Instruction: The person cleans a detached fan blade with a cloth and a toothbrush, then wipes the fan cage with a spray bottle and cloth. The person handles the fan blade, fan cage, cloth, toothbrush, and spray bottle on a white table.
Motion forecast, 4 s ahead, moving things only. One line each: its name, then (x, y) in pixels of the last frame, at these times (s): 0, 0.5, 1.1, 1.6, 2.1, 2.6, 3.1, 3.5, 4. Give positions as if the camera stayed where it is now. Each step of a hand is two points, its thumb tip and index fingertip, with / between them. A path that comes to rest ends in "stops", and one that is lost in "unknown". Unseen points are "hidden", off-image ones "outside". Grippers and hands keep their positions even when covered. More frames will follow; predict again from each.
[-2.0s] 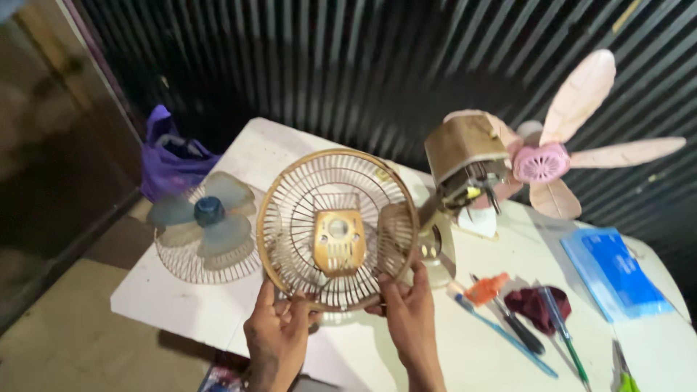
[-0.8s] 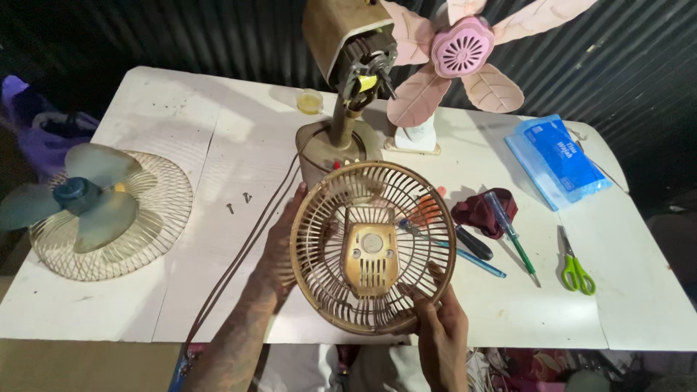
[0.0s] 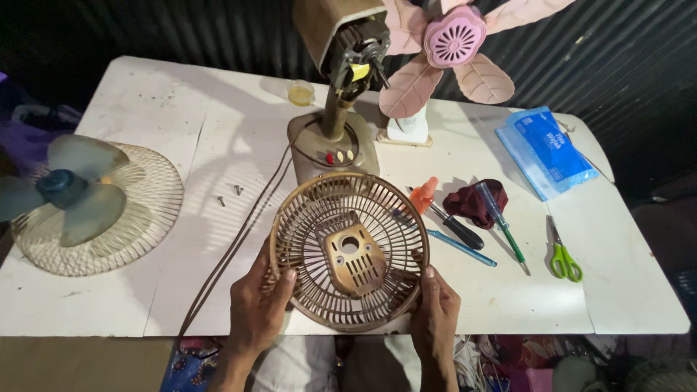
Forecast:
bronze round fan cage: (350, 253) (349, 248) (348, 250) (345, 246) (344, 245) (358, 251) (354, 211) (351, 190) (340, 175)
small orange spray bottle: (423, 196) (423, 196) (423, 196) (423, 196) (423, 196) (473, 236) (440, 245) (436, 227) (415, 222)
left hand: (286, 273)/(281, 240) (280, 266)/(266, 225) (284, 271)/(260, 226) (278, 265)/(257, 227) (284, 269)/(256, 225) (293, 271)/(259, 228) (295, 233)/(279, 203) (310, 243)/(263, 195) (299, 233)/(254, 195)
right hand: (428, 268)/(407, 262) (428, 265)/(407, 263) (434, 271)/(417, 250) (433, 269)/(411, 250) (430, 209)/(456, 184) (480, 228)/(470, 224) (415, 243)/(422, 235) (409, 224)/(421, 222) (391, 218)/(407, 216)

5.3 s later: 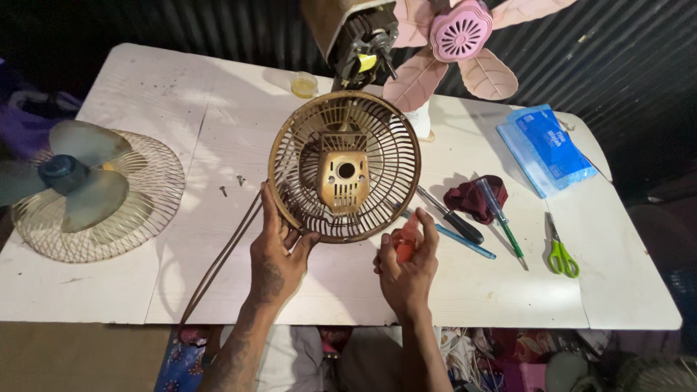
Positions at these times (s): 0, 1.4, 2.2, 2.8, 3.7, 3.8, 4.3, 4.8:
small orange spray bottle: (405, 240) (377, 235) (411, 216) (421, 201) (404, 280) (391, 283) (365, 276) (413, 234)
left hand: (313, 234)/(261, 185) (314, 233)/(263, 186) (314, 234)/(264, 184) (315, 233)/(261, 183) (314, 232)/(264, 186) (305, 229)/(264, 187) (298, 228)/(265, 187) (297, 228)/(264, 188)
right hand: (387, 239)/(417, 210) (356, 224)/(382, 205) (391, 202)/(421, 181) (403, 189)/(435, 170) (387, 273)/(412, 247) (374, 281)/(397, 250) (345, 268)/(369, 240) (391, 220)/(429, 196)

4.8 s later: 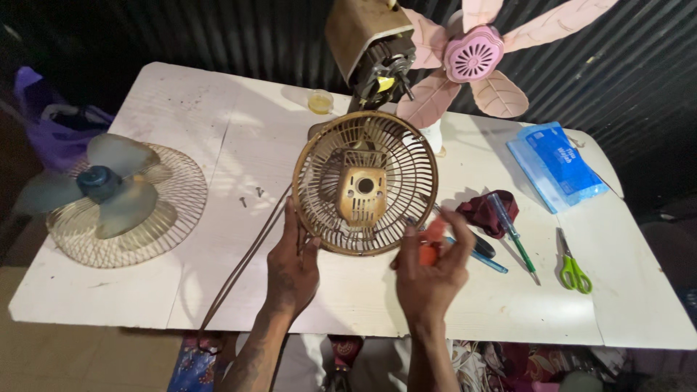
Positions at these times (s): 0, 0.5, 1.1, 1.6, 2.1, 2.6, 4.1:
bronze round fan cage: (365, 183) (364, 183) (361, 187) (352, 188) (360, 185) (358, 185) (352, 185)
small orange spray bottle: (429, 244) (504, 211) (461, 185) stops
green screwdriver with clear handle: (513, 235) (513, 235) (513, 235) (512, 216) (488, 231) (474, 247) (541, 228)
black-handled screwdriver: (479, 244) (479, 244) (479, 244) (479, 244) (479, 244) (495, 223) (550, 228)
blue toothbrush: (480, 258) (480, 258) (480, 258) (480, 258) (480, 258) (457, 230) (524, 233)
left hand: (314, 237)/(285, 197) (320, 240)/(289, 199) (326, 248)/(280, 204) (326, 249)/(279, 207) (331, 247)/(286, 205) (331, 250)/(284, 205) (324, 248)/(278, 206)
right hand: (407, 230)/(445, 208) (494, 212)/(502, 205) (454, 190)/(472, 171) (514, 232)/(518, 225) (492, 249)/(492, 228) (467, 257)/(480, 250) (544, 228)/(544, 238)

